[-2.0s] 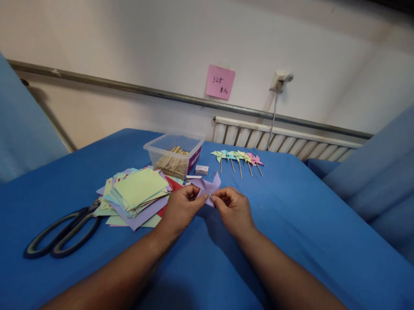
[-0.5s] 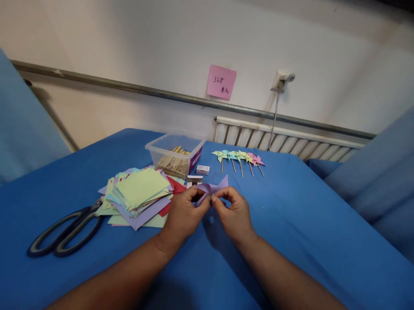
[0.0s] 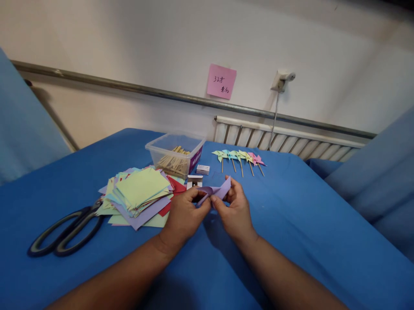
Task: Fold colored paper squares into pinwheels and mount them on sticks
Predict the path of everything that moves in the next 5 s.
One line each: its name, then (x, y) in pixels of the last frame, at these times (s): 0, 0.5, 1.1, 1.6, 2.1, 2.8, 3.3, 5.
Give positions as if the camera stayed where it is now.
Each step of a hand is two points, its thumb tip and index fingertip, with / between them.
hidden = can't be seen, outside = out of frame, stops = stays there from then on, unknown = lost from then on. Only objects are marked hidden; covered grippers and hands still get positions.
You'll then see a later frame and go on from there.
purple paper pinwheel: (213, 191) (213, 192) (213, 192) (214, 191) (214, 194) (204, 186) (201, 189) (218, 213)
left hand: (210, 199)/(211, 195) (210, 199)/(211, 200) (211, 199)/(209, 201) (214, 197)/(211, 196) (214, 197)/(211, 194) (208, 191)/(206, 198) (206, 191)/(204, 198) (216, 213)/(211, 216)
right hand: (213, 197)/(224, 178) (212, 197)/(215, 192) (213, 197)/(214, 192) (213, 195)/(214, 192) (213, 196)/(215, 195) (214, 203)/(205, 193) (215, 208)/(203, 201) (169, 146)/(171, 140)

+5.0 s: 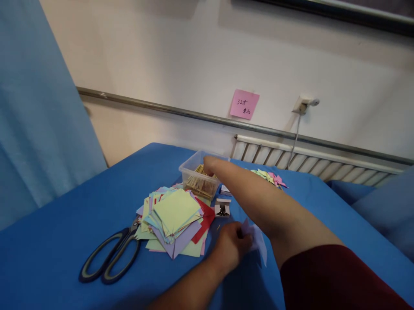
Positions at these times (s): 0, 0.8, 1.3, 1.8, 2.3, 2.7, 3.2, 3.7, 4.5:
purple paper pinwheel: (256, 240) (246, 219) stops
thin wooden stick: hidden (265, 243) (262, 249) (260, 251) (261, 253) (272, 243) (265, 237) (262, 238) (262, 244)
left hand: (253, 240)/(248, 243) (251, 222)/(247, 222) (248, 217)/(244, 216) (246, 218)/(242, 218) stops
right hand: (199, 163)/(200, 157) (262, 224)/(255, 231) (258, 224)/(249, 233) (253, 228)/(248, 237) (254, 230)/(250, 240) (277, 222)/(272, 234) (275, 229)/(270, 233) (269, 232)/(263, 235) (268, 232)/(260, 240)

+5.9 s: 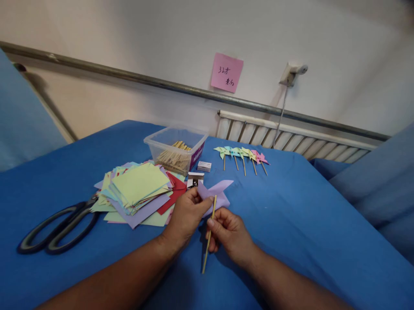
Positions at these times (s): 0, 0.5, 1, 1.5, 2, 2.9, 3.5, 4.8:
thin wooden stick: (210, 234) (210, 236) (219, 234) (219, 230) stops
right hand: (208, 219)/(210, 227) (207, 221)/(211, 226) (214, 219)/(213, 199) (214, 212)/(211, 199) stops

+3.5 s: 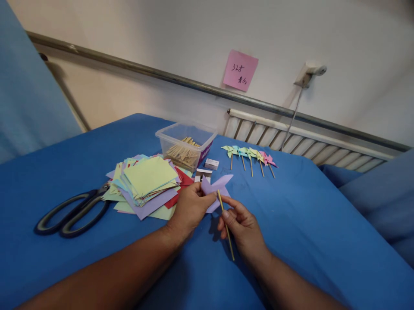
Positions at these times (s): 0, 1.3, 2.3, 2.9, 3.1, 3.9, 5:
thin wooden stick: (226, 226) (227, 224) (223, 208) (222, 205) stops
right hand: (222, 211)/(218, 197) (222, 210)/(218, 198) (222, 213)/(219, 198) (224, 214)/(219, 196) (225, 214)/(219, 197) (227, 213)/(219, 197) (227, 218)/(219, 197)

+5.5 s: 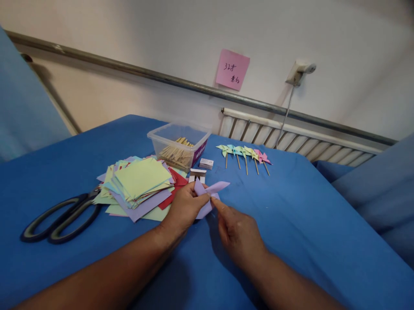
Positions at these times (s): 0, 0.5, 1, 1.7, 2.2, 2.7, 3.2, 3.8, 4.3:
purple paper pinwheel: (209, 195) (210, 194) (216, 200) (215, 199) (215, 199) (214, 201) (213, 199) stops
thin wooden stick: (216, 205) (217, 205) (229, 237) (232, 235) stops
left hand: (214, 195)/(210, 190) (213, 193)/(209, 188) (218, 202)/(219, 197) (218, 202)/(219, 193) (218, 204)/(219, 192) (218, 201)/(217, 191) (218, 201)/(216, 190) (218, 198)/(216, 188) (219, 198)/(215, 188)
right hand: (222, 219)/(211, 198) (222, 214)/(214, 199) (218, 204)/(221, 219) (219, 204)/(226, 219) (218, 204)/(225, 220) (217, 204)/(224, 218) (216, 202)/(223, 217) stops

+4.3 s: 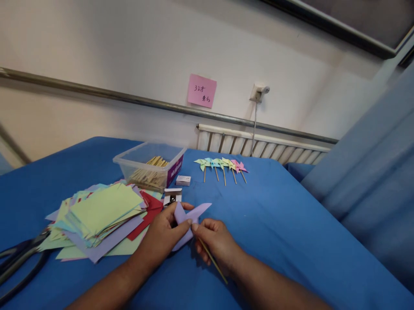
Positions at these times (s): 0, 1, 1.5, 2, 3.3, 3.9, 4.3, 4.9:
thin wooden stick: (210, 255) (210, 256) (211, 257) (202, 245) stops
left hand: (195, 219)/(192, 209) (193, 218)/(191, 210) (195, 222)/(193, 211) (189, 214)/(185, 204) stops

